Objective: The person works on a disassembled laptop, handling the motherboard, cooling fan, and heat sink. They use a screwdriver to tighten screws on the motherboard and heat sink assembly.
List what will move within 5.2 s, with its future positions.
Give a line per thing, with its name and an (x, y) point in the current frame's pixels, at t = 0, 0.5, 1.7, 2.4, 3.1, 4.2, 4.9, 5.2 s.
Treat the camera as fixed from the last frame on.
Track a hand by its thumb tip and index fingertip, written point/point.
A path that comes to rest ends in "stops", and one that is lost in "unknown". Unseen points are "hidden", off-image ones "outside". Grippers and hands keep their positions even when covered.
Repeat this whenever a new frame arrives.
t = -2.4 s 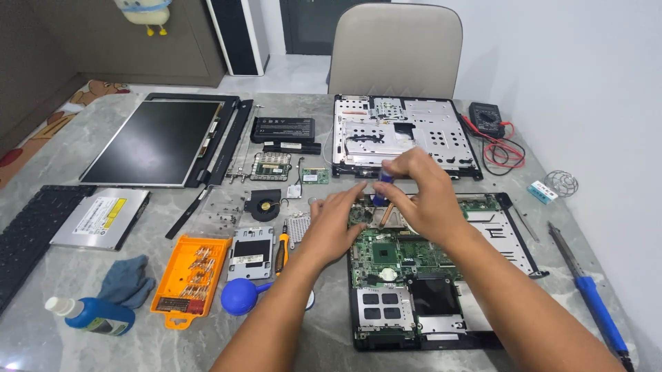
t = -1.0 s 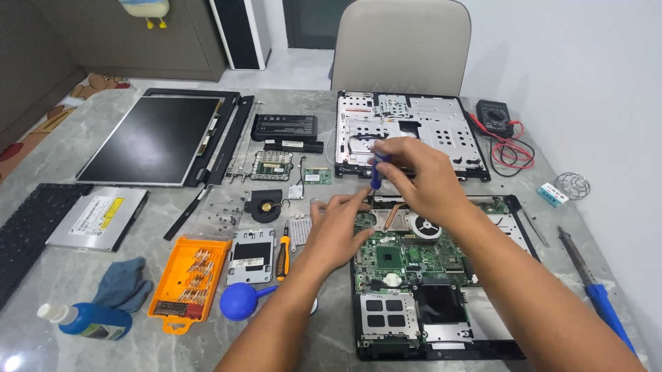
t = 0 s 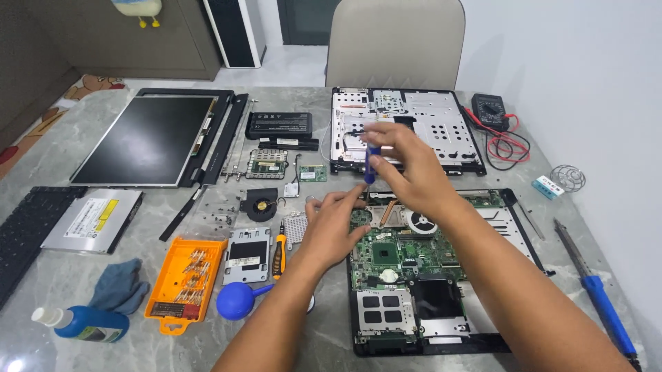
blue-handled screwdriver: (370, 175) (372, 174) (371, 179) (423, 175) (416, 173) (422, 177) stops
left hand: (369, 231)/(363, 187) (368, 231)/(363, 188) (370, 230)/(365, 188) (367, 230)/(373, 213) (368, 230)/(373, 214) (368, 228)/(380, 220) stops
right hand: (366, 158)/(368, 142) (368, 160)/(374, 139) (369, 173)/(370, 148) (426, 164)/(444, 137) (416, 158)/(419, 138) (416, 167)/(435, 143) (422, 157)/(425, 132) (423, 161)/(428, 137)

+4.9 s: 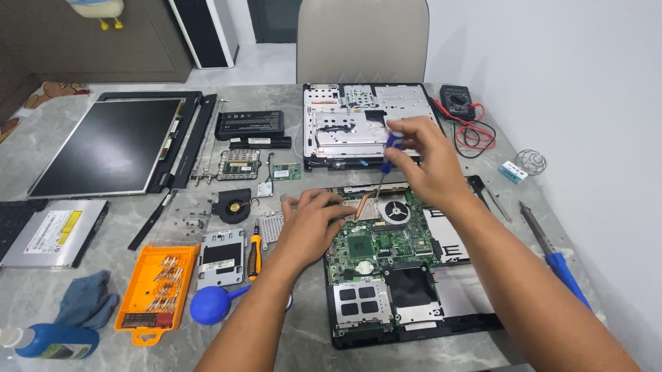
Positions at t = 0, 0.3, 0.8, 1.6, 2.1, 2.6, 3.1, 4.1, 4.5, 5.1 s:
left hand: (343, 223)/(353, 214) (343, 224)/(352, 214) (342, 222)/(352, 213) (342, 223)/(353, 213) (343, 223)/(353, 213) (342, 223)/(355, 213) (343, 222)/(357, 214) (342, 223)/(354, 214) (342, 223)/(355, 213) (341, 224)/(346, 192)
right hand: (387, 149)/(388, 124) (388, 153)/(392, 129) (389, 144)/(400, 125) (391, 150)/(393, 129) (386, 150)/(398, 123) (390, 150)/(388, 124) (386, 151)/(398, 125) (386, 159)/(393, 132) (385, 152)/(395, 127) (396, 153)/(404, 126)

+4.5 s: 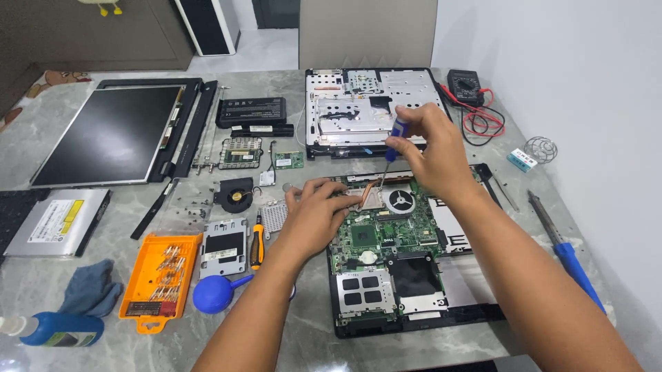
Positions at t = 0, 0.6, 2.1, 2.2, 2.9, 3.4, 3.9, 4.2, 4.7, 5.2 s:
blue-handled screwdriver: (392, 154) (398, 153) (395, 172) (393, 174) (401, 173) (393, 174) (393, 170) (394, 172) (397, 164) (398, 162)
left hand: (346, 213)/(359, 202) (345, 213)/(349, 180) (378, 221)/(377, 205) (377, 220)/(378, 205) (373, 219)/(377, 204) (374, 218)/(381, 203) (396, 184)/(388, 179) (399, 189)/(397, 166) (398, 177)/(399, 165) (397, 175)/(397, 164)
right hand: (390, 139)/(400, 112) (402, 140)/(410, 111) (399, 151)/(390, 134) (392, 154)/(394, 136) (399, 150)/(412, 138) (391, 160)/(397, 144) (401, 149)/(398, 136) (393, 151)/(399, 143) (395, 144)/(393, 140) (399, 141)/(403, 135)

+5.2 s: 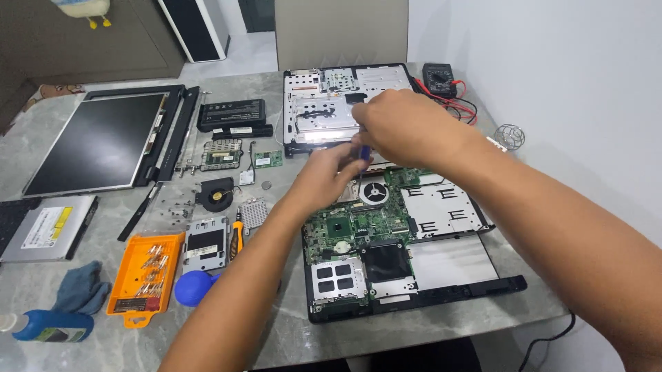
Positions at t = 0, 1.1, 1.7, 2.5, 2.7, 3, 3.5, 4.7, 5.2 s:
blue-handled screwdriver: (365, 155) (366, 159) (364, 159) (327, 170) stops
left hand: (366, 167)/(366, 157) (372, 173)/(370, 153) (367, 169)/(364, 160) (314, 206)/(319, 199) (316, 207)/(319, 204) (317, 203)/(320, 201) (318, 204)/(321, 201) (325, 195)/(329, 190) (324, 198)/(328, 194)
right hand: (363, 134)/(368, 129) (368, 135)/(375, 129) (367, 146)/(363, 137) (332, 152)/(327, 142) (329, 157)/(325, 149) (320, 153)/(322, 149) (323, 150)/(325, 144) (314, 151)/(330, 143) (303, 151)/(326, 140)

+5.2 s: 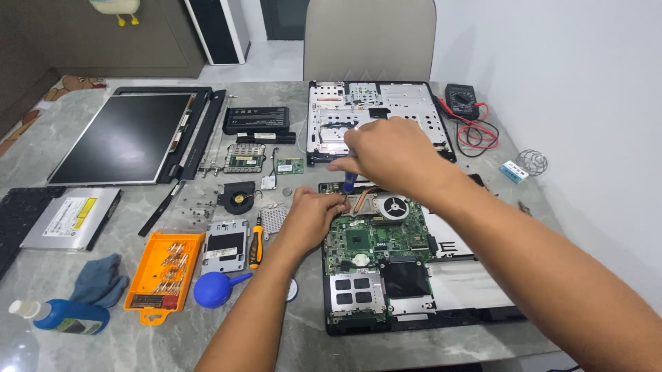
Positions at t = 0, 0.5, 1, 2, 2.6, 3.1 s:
blue-handled screwdriver: (350, 182) (350, 181) (352, 180) (348, 184) (353, 181) (237, 286)
left hand: (346, 209)/(349, 205) (342, 209)/(346, 206) (344, 211)/(347, 205) (346, 209)/(348, 206) (296, 191)/(313, 194) (238, 294)/(239, 268)
right hand: (334, 162)/(356, 153) (338, 160)/(361, 152) (354, 154)/(361, 151) (343, 165)/(344, 156) (372, 215)/(391, 218) (294, 312)/(297, 292)

